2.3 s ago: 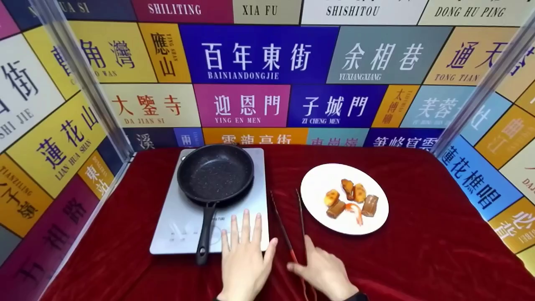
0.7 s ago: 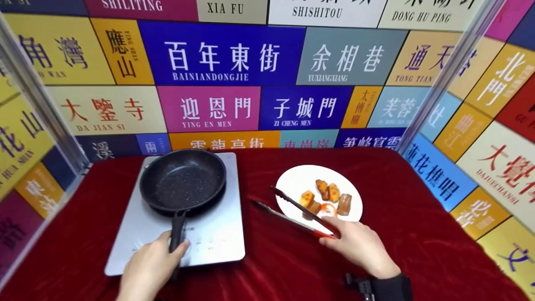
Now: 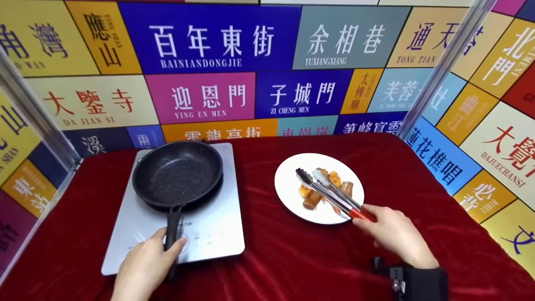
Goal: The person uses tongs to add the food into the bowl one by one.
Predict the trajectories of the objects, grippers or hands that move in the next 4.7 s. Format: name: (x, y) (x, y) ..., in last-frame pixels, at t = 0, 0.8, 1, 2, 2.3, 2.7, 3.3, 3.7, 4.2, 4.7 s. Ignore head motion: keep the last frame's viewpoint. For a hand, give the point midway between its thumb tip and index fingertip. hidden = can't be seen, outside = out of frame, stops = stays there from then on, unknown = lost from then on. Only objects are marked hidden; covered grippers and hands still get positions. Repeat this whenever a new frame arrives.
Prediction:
metal tongs with red handles: (341, 201) (330, 208) (325, 207) (331, 214) (328, 212) (326, 204) (309, 193) (289, 190) (251, 183) (226, 190)
golden chicken wing: (305, 191) (305, 191) (295, 188) (298, 194) (298, 200) (295, 193) (279, 180) (256, 175) (216, 168) (194, 178)
right hand: (358, 211) (348, 216) (343, 215) (349, 227) (348, 227) (342, 217) (327, 204) (306, 197) (270, 193) (249, 200)

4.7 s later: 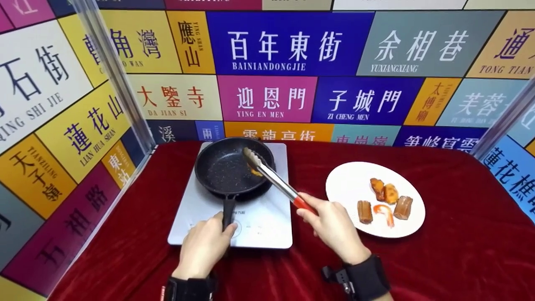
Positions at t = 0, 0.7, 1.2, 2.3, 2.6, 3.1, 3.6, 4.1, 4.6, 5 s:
metal tongs with red handles: (283, 186) (252, 186) (243, 186) (245, 186) (276, 193) (316, 198) (346, 196) (385, 195) (403, 202) (402, 210)
golden chicken wing: (255, 171) (227, 173) (221, 177) stops
right hand: (303, 198) (269, 195) (258, 195) (262, 191) (297, 198) (338, 205) (367, 201) (404, 202) (423, 211) (422, 224)

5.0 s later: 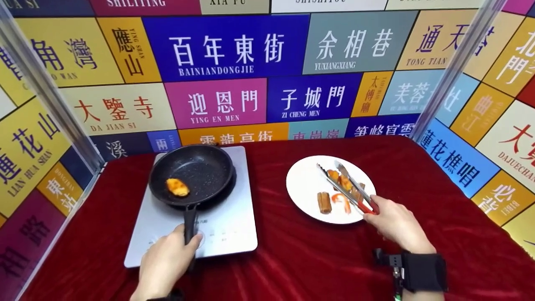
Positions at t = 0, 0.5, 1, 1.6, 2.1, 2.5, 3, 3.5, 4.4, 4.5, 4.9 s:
metal tongs with red handles: (354, 196) (352, 199) (353, 203) (352, 203) (347, 195) (341, 185) (312, 180) (281, 173) (241, 185) (234, 191) (225, 202)
browned chicken drumstick: (334, 177) (334, 177) (327, 179) (328, 181) (325, 184) (319, 171) (287, 158) (255, 154) (213, 168) (206, 173) (195, 183)
right hand: (371, 206) (367, 211) (368, 211) (364, 210) (361, 203) (354, 194) (327, 188) (298, 182) (259, 194) (254, 198) (245, 209)

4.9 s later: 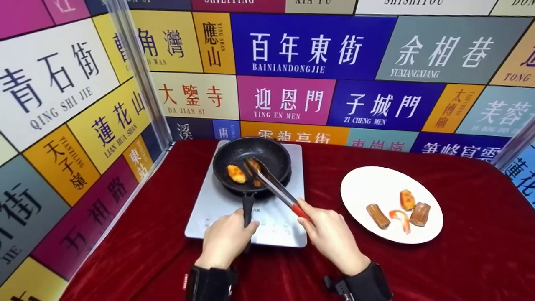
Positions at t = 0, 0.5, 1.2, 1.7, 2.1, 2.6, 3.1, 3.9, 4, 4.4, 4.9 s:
metal tongs with red handles: (284, 195) (283, 194) (284, 195) (285, 196) (302, 192) (351, 204) (397, 234) (416, 259) (416, 259) (416, 263) (404, 254)
right hand: (303, 205) (301, 203) (302, 203) (302, 202) (324, 198) (372, 210) (414, 241) (437, 266) (438, 269) (437, 273) (419, 268)

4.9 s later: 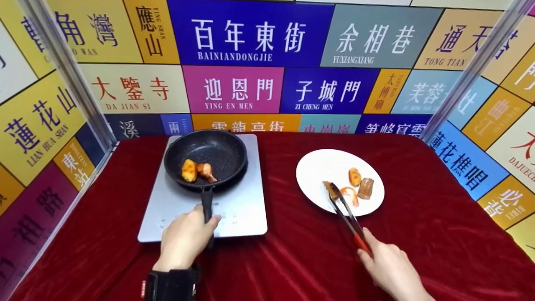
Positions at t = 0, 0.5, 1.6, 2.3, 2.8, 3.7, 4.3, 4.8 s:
metal tongs with red handles: (353, 225) (353, 219) (334, 211) (295, 183) (250, 172) (217, 171) (214, 173) (212, 171)
brown pork rib piece: (331, 191) (324, 182) (304, 171) (263, 143) (217, 133) (184, 142) (183, 150) (183, 151)
left hand: (221, 212) (221, 213) (220, 213) (219, 212) (217, 210) (210, 211) (213, 212) (215, 210)
right hand: (365, 235) (363, 228) (348, 222) (305, 196) (259, 177) (227, 175) stops

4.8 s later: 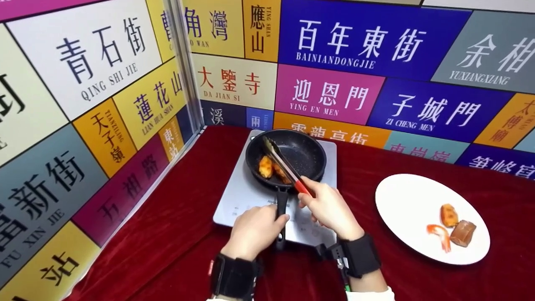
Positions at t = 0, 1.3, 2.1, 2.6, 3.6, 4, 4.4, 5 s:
metal tongs with red handles: (293, 174) (299, 174) (308, 168) (367, 148) (445, 225) (475, 235) (492, 253) (485, 252)
right hand: (304, 180) (311, 180) (321, 173) (377, 164) (467, 239) (498, 247) (515, 270) (504, 270)

